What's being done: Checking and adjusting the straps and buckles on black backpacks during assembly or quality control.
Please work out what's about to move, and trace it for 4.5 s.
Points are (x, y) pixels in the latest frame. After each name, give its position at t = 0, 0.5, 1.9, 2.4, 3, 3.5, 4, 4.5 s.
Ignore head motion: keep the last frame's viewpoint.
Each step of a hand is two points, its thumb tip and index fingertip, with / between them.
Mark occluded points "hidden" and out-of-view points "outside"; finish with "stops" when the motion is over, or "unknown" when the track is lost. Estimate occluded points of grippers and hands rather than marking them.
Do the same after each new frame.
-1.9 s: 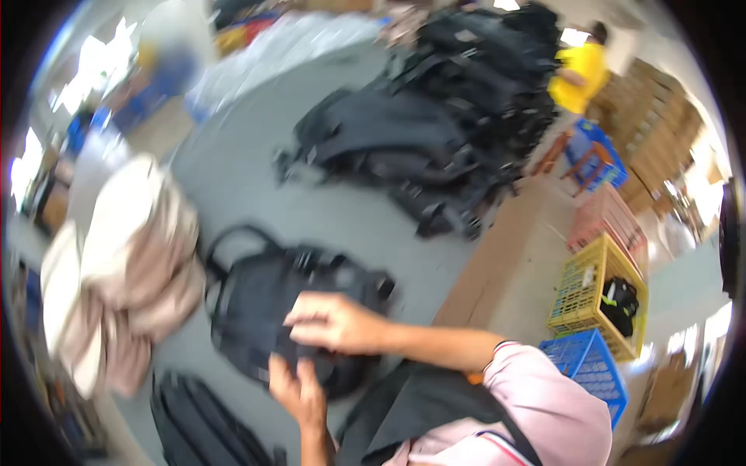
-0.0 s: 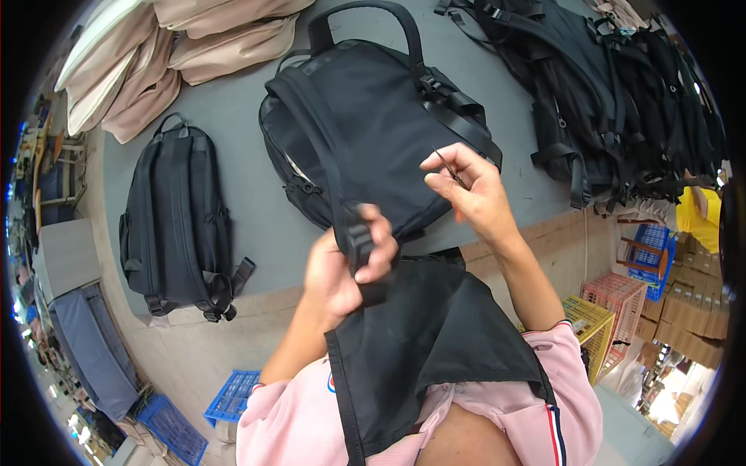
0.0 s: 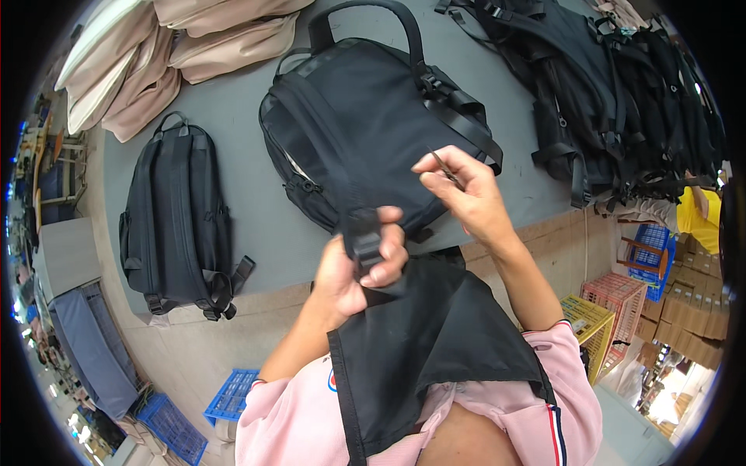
black backpack: (373, 134) (378, 135) (382, 131) (390, 140) (399, 138) (400, 137) (395, 138) (392, 140)
thread snips with orange cord: (448, 171) (393, 185) (428, 204) (414, 232) (509, 209) (469, 189) (478, 207) (494, 211)
left hand: (364, 218)/(396, 204) (408, 251)/(369, 221) (408, 235)/(390, 210) (357, 165)/(342, 129) (401, 177)/(376, 181) (444, 210)/(448, 210) (440, 197)/(444, 190) (435, 200)/(439, 191)
right hand: (421, 179)/(417, 166) (369, 184)/(360, 161) (427, 211)/(432, 195) (392, 245)/(402, 208) (481, 208)/(483, 202) (444, 191)/(452, 176) (467, 213)/(482, 197) (480, 211)/(492, 195)

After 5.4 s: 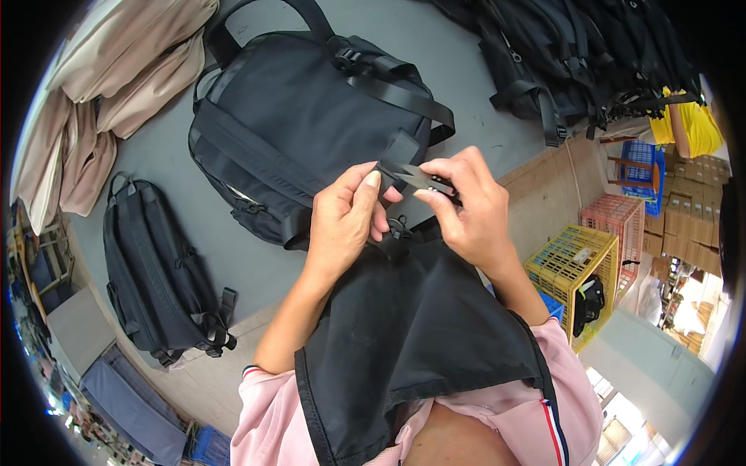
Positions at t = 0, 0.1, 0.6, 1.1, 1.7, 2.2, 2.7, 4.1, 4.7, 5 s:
black backpack: (308, 134) (310, 134) (311, 133) (287, 133) (289, 141) (239, 147) (286, 139) (269, 111) (287, 108) (292, 109)
thread snips with orange cord: (424, 181) (423, 177) (416, 184) (439, 166) (261, 113) (223, 70) (243, 57) (303, 96) (206, 66) (211, 63)
left hand: (374, 171)/(388, 166) (379, 173)/(391, 166) (381, 183)/(392, 180) (393, 186)/(389, 173) (375, 247)/(392, 226) (233, 182)/(212, 177) (223, 147)/(226, 144) (199, 98)/(208, 89) (226, 81)/(209, 88) (226, 84)/(222, 80)
right hand: (422, 191)/(433, 172) (419, 187)/(428, 169) (421, 187)/(422, 170) (432, 169)/(432, 156) (253, 123)/(264, 111) (213, 104)/(218, 90) (233, 89)/(235, 71) (288, 111)/(281, 99) (219, 56)/(203, 57) (226, 50)/(217, 48)

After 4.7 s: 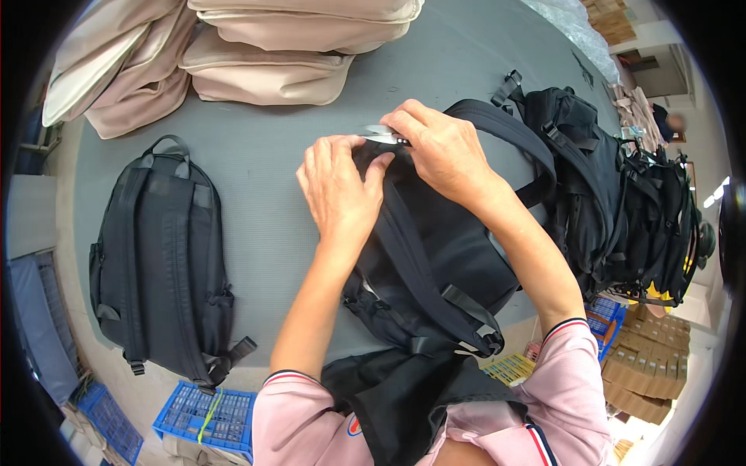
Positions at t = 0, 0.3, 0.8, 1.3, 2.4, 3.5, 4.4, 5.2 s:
thread snips with orange cord: (387, 136) (378, 122) (391, 148) (386, 147) (393, 155) (419, 112) (417, 160) (406, 152)
left hand: (383, 159)/(358, 147) (373, 154)/(371, 145) (372, 159)/(372, 150) (375, 161)/(374, 153) (375, 178)/(366, 165) (382, 141)/(385, 135) (371, 148)/(380, 135) (377, 140)/(381, 146)
right hand: (406, 139)/(394, 125) (400, 123)/(396, 114) (396, 156)/(395, 136) (393, 154)/(392, 139) (393, 166)/(396, 147) (422, 118)/(422, 113) (412, 164)/(416, 156) (400, 157)/(403, 150)

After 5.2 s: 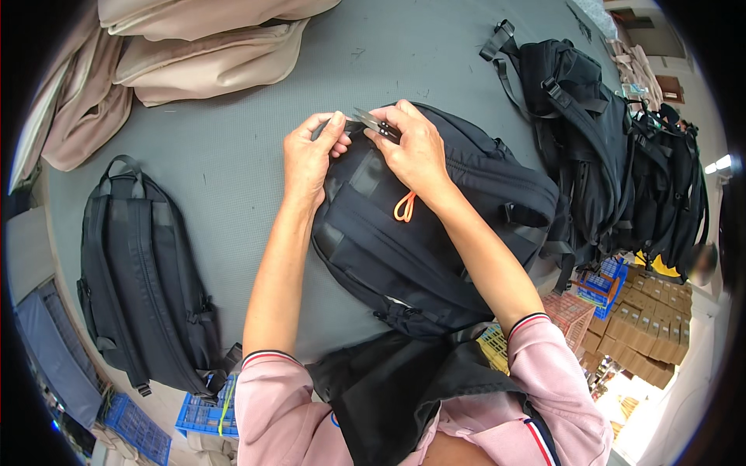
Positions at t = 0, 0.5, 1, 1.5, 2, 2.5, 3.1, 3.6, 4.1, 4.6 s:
black backpack: (420, 224) (422, 223) (424, 227) (425, 224) (429, 225) (429, 225) (435, 226) stops
thread snips with orange cord: (378, 125) (378, 124) (404, 112) (370, 135) (390, 144) (392, 146) (395, 137) (389, 129) (408, 143) (407, 137)
left hand: (340, 115)/(347, 121) (346, 111)/(345, 114) (351, 115)/(349, 116) (350, 120)/(350, 117) (349, 119)/(348, 118) (348, 121)/(349, 121) (359, 125)/(360, 121) (363, 127)/(362, 122) stops
right hand: (371, 132)/(374, 123) (367, 133)/(371, 118) (385, 116)/(386, 112) (375, 141)/(372, 127) (389, 156)/(390, 130) (390, 157)/(393, 132) (382, 143)/(386, 122) (394, 134)/(393, 129) (410, 155)/(416, 134) (408, 148)/(410, 132)

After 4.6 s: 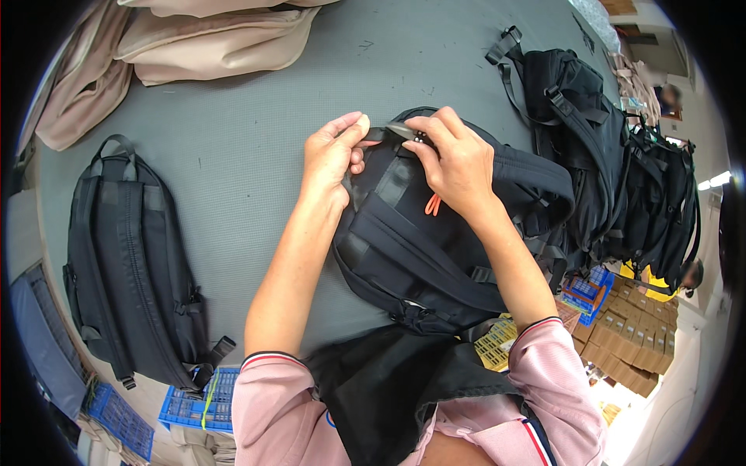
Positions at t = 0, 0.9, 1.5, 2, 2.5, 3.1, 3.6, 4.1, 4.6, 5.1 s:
black backpack: (434, 226) (434, 226) (438, 221) (444, 250) (391, 271) (427, 275) (512, 270) (656, 271) (599, 234) (611, 221)
thread snips with orange cord: (410, 134) (399, 138) (570, 166) (566, 204) (556, 257) (496, 242) (501, 243) hidden hidden hidden
left hand: (367, 115)/(362, 117) (366, 117)/(357, 117) (354, 245)/(308, 218) (266, 148)/(237, 89) (278, 193)/(230, 167) (407, 293)/(401, 250) (392, 444)/(425, 462) (690, 305)/(702, 258) (568, 230)/(564, 191) (425, 167)/(417, 127)
right hand: (410, 145)/(414, 128) (404, 148)/(407, 130) (562, 164)/(563, 153) (647, 267)/(636, 242) (536, 264)/(528, 266) (482, 249)/(482, 243) (494, 246)/(506, 211) (591, 326)/(594, 312) (583, 294)/(580, 281) (571, 327)/(577, 321)

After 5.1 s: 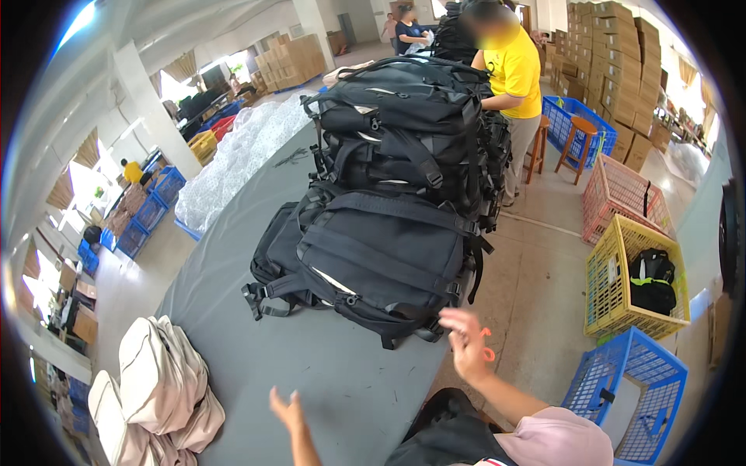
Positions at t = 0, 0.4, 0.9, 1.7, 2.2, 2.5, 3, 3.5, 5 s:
black backpack: outside outside outside (288, 464) (293, 448) (301, 445) (282, 438) (281, 438) (276, 436)
thread snips with orange cord: hidden hidden outside (267, 346) (275, 396) (258, 386) (249, 393) (249, 392) (240, 395)
left hand: (296, 396)/(273, 389) outside outside outside outside (237, 395)/(235, 393) (240, 398)/(244, 393) (241, 397)/(244, 392) (237, 394)/(238, 395)
right hand: (448, 331)/(444, 322) (373, 381)/(368, 382) outside (260, 355)/(264, 357) (269, 404)/(270, 401) (254, 392)/(256, 394) (251, 395)/(248, 388) (253, 393)/(248, 390) (242, 390)/(237, 392)

